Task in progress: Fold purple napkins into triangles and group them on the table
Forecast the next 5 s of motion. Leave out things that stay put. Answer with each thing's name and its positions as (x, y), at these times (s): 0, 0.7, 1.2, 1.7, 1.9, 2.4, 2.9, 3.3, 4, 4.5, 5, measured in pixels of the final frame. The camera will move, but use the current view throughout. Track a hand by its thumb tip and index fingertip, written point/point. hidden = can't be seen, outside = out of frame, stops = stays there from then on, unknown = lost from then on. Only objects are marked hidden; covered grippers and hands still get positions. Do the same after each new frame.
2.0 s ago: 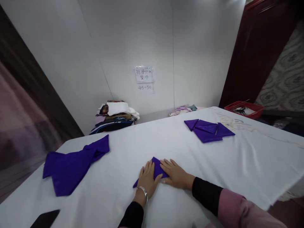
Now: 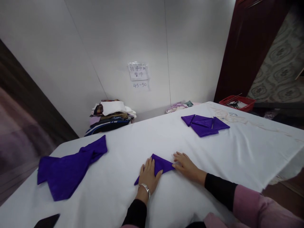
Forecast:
purple napkin folded into a triangle: (156, 165) (156, 167) (158, 167) (159, 167) (157, 168) (159, 168) (159, 168) (157, 171) (156, 164) (164, 177) (166, 176)
right hand: (173, 166)/(172, 161) (174, 167)/(175, 167) (173, 164)/(172, 162) (147, 180)/(145, 164) (157, 179)/(152, 163) (175, 180)/(168, 163) (175, 181)/(169, 164) (175, 176)/(168, 164) (167, 162)/(165, 162) (176, 165)/(171, 167) (180, 159)/(176, 158)

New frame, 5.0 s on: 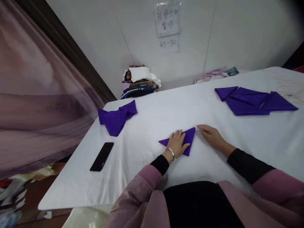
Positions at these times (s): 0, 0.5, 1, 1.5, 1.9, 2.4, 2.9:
purple napkin folded into a triangle: (183, 141) (182, 141) (181, 142) (184, 148) (181, 147) (190, 142) (202, 142)
left hand: (189, 144)/(186, 133) (189, 144)/(185, 134) (187, 143)/(184, 133) (181, 137)/(181, 135) (181, 136)/(177, 139) (185, 132)/(183, 134) (193, 130)/(188, 124)
right hand: (200, 131)/(196, 129) (190, 134)/(186, 128) (185, 143)/(183, 130) (186, 142)/(183, 130) (195, 144)/(194, 129) (195, 149)/(188, 140) (208, 144)/(202, 135)

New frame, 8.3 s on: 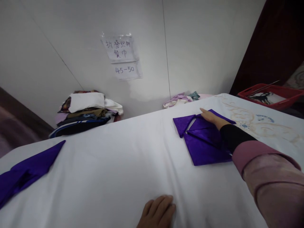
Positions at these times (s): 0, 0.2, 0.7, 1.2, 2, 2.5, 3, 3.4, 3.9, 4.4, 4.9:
purple cloth napkin: (7, 185) (7, 185) (7, 185) (7, 185) (7, 185) (9, 196) (5, 188) (84, 217) (87, 213) outside outside
left hand: (165, 215)/(173, 206) (166, 216)/(174, 206) (165, 213)/(174, 205) (168, 222)/(180, 207) (14, 210)/(21, 197) (9, 204)/(7, 204) outside outside outside outside unknown
right hand: (202, 114)/(200, 109) (223, 114)/(222, 115) (224, 116)/(223, 115) (176, 179)/(170, 171) outside outside outside outside outside outside outside

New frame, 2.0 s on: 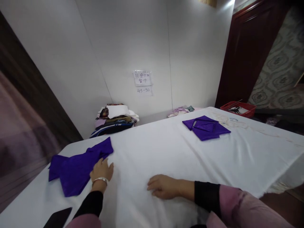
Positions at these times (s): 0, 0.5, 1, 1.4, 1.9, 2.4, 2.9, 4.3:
purple cloth napkin: (76, 172) (75, 174) (76, 166) (144, 172) (146, 169) (155, 182) (162, 186) (147, 183)
left hand: (112, 163)/(109, 159) (98, 166)/(93, 169) (94, 158)/(94, 161) (157, 180)/(160, 183) (153, 175)/(155, 177) (136, 169)/(137, 170) (137, 171)/(139, 168) (144, 186)/(145, 193)
right hand: (154, 195)/(147, 193) (148, 197)/(143, 198) (148, 192)/(143, 190) (158, 161)/(153, 160) (156, 167)/(153, 163) (164, 164)/(163, 162) (179, 146)/(177, 142) (171, 186)/(166, 178)

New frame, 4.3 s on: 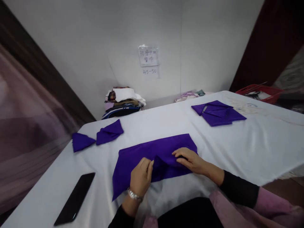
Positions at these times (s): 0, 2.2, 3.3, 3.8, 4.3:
purple cloth napkin: (154, 160) (153, 154) (158, 151) (159, 148) (170, 160)
left hand: (153, 162)/(153, 167) (125, 187)/(126, 177) (116, 202)/(120, 198) (122, 194)/(125, 196) (122, 178)/(124, 185)
right hand: (178, 164)/(173, 158) (195, 157)/(190, 158) (205, 172)/(197, 162) (209, 155)/(203, 154) (211, 138)/(209, 136)

